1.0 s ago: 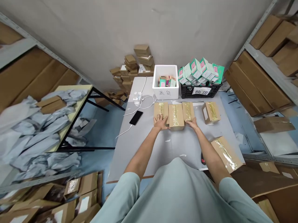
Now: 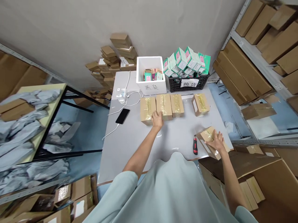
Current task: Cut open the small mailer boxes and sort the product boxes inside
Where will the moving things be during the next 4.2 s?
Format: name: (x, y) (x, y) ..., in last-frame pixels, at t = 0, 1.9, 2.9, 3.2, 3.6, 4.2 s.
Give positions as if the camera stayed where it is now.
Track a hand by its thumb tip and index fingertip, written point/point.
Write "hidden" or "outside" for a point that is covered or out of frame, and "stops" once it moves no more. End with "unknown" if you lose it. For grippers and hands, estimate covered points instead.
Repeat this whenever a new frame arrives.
taped cardboard mailer box with white label: (212, 142) (165, 150) (163, 142) (163, 145) (159, 145) (158, 146)
left hand: (163, 120)/(162, 112) (157, 159)/(156, 154) (152, 147)/(155, 146) (152, 152)/(154, 150) (142, 154)/(147, 153) (143, 154)/(147, 153)
right hand: (204, 141)/(215, 130) (178, 154)/(179, 150) (178, 139)/(178, 135) (175, 151)/(176, 141) (169, 157)/(170, 142) (168, 154)/(169, 139)

